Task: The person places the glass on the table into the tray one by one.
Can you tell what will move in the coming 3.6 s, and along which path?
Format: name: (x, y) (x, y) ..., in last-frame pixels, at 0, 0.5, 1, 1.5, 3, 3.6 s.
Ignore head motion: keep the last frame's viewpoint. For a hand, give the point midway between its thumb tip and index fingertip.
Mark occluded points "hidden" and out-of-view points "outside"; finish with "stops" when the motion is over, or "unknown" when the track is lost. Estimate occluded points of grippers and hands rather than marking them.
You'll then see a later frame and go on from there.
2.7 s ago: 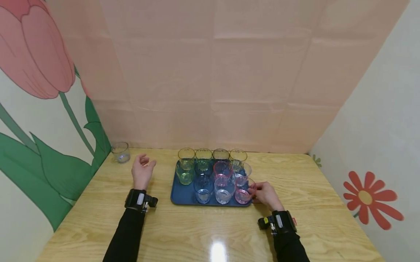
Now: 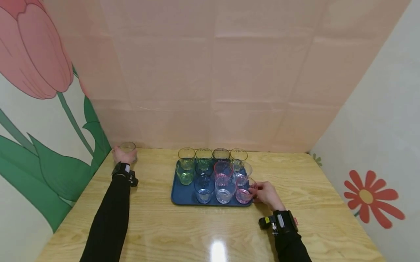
clear gray glass: (128, 152) (130, 155) (130, 160) (135, 166) (164, 174) (174, 185)
left hand: (137, 147) (141, 150) (143, 153) (148, 158) (180, 170) (191, 183)

